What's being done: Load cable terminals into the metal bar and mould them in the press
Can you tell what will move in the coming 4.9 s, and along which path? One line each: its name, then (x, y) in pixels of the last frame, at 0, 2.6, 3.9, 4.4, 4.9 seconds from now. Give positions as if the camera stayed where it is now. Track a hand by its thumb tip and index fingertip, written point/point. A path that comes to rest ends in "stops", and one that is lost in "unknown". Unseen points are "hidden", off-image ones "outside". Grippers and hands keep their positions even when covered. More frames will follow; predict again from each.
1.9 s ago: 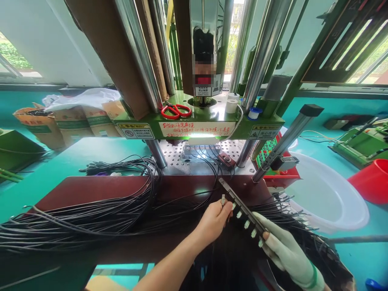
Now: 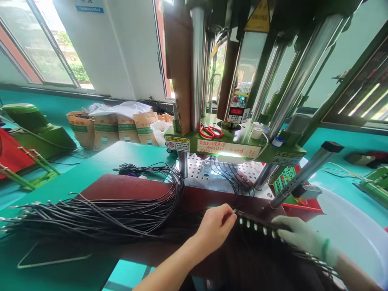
slotted metal bar: (259, 223) hidden (236, 214) stops
slotted metal bar: hidden hidden (219, 169) (231, 184) (231, 190)
bunch of black cables with terminals: (252, 247) hidden hidden hidden (238, 242)
bunch of black cables with moulded plugs: (230, 178) (231, 184) hidden (110, 167) (155, 170)
left hand: (234, 216)/(232, 223) (227, 173)/(227, 174) unknown

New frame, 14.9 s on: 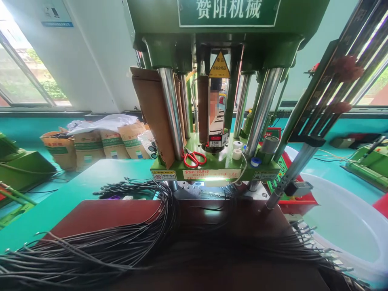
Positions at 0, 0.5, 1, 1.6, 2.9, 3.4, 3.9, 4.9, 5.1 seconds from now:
bunch of black cables with terminals: hidden hidden hidden (264, 238) (253, 225) (270, 247) outside (289, 219) (305, 263)

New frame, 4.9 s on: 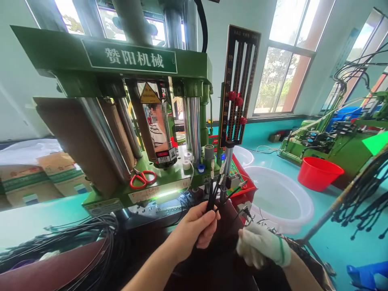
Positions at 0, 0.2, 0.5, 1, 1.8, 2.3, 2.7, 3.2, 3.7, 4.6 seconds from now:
slotted metal bar: (167, 212) (167, 212) (167, 212) (167, 212) (167, 212) (188, 216) (210, 236) (211, 236) (212, 234) (211, 233)
bunch of black cables with terminals: (210, 206) (223, 236) (210, 268) (227, 268) (194, 253) (183, 255) (210, 260) (216, 258) (214, 253) (209, 251)
left hand: (219, 212)/(218, 220) (226, 245)/(226, 255) (218, 286)/(223, 288) (233, 265)/(237, 280) (201, 244)/(200, 255) (189, 244)/(190, 255) (220, 255)/(216, 258) (226, 260)/(225, 259) (220, 251)/(219, 254) (213, 239)/(210, 245)
right hand: (238, 227)/(235, 247) (236, 226)/(217, 211) (206, 271)/(193, 277) (219, 231)/(206, 232) (202, 214)/(197, 207) (211, 222)/(207, 219) (230, 242)/(228, 249) (227, 245)/(220, 239) (230, 244)/(224, 231) (230, 244)/(226, 231)

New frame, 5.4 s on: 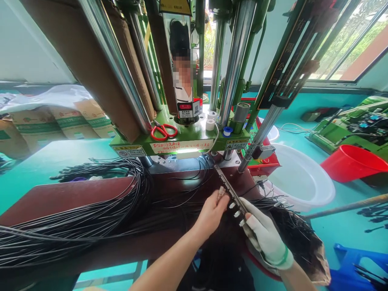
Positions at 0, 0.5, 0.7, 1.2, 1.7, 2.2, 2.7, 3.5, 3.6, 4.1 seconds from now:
bunch of black cables with terminals: (227, 214) (227, 218) (226, 219) (225, 222) (223, 224) (226, 221) (226, 220) (224, 220) (223, 220) (227, 221)
left hand: (227, 196)/(224, 203) (230, 197)/(224, 206) (226, 194)/(223, 205) (225, 195)/(215, 214) (223, 196)/(211, 213) (212, 202)/(210, 206) (217, 195)/(215, 198) (215, 190)/(210, 195) (215, 190)/(210, 195) (219, 189)/(218, 192)

